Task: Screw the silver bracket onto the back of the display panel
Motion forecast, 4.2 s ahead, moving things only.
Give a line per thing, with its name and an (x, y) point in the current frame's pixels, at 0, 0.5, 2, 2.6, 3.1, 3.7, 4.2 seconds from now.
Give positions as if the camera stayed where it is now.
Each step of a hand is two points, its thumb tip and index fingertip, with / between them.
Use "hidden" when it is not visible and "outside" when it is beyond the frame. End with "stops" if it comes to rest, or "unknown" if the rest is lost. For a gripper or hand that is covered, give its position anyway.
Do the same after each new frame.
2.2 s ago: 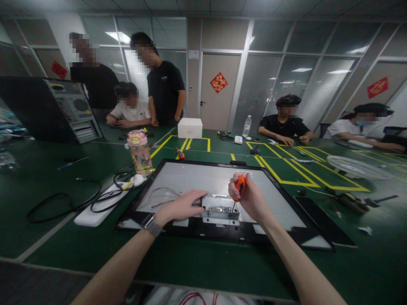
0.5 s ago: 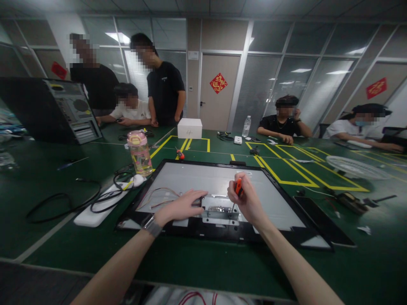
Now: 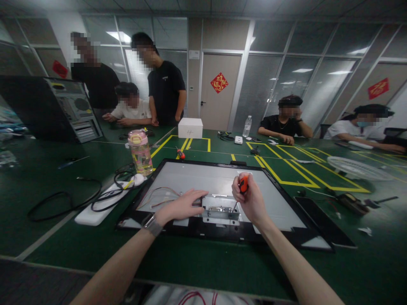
right hand: (248, 173)/(241, 181) (250, 173)/(241, 175) (248, 174)/(241, 183) (247, 174)/(239, 185) (244, 174)/(236, 176) (245, 175)/(238, 171) (238, 179)/(235, 174)

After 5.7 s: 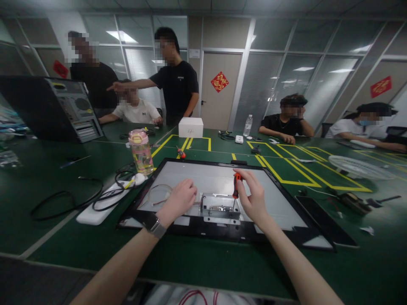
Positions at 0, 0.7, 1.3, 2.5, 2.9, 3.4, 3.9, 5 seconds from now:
left hand: (194, 194)/(195, 198) (198, 200)/(199, 200) (197, 200)/(199, 200) (197, 200)/(199, 200) (198, 200)/(200, 200) (197, 200)/(199, 200) (200, 204)/(207, 193) (206, 213)/(208, 192)
right hand: (239, 181)/(233, 171) (239, 179)/(235, 173) (241, 178)/(235, 175) stops

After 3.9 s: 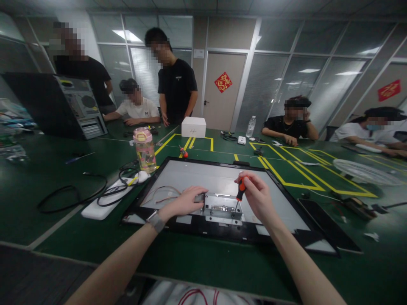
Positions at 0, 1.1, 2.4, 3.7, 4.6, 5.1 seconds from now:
left hand: (202, 203)/(209, 192) (208, 213)/(210, 191) stops

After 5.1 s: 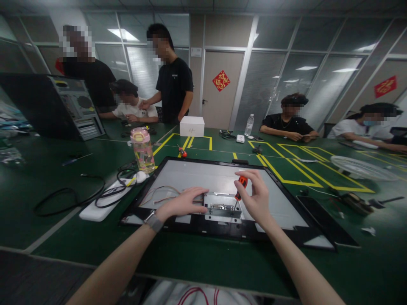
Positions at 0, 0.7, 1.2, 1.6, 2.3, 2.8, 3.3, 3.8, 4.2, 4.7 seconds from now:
right hand: (239, 181)/(235, 174) (240, 179)/(236, 177) (244, 175)/(237, 176) stops

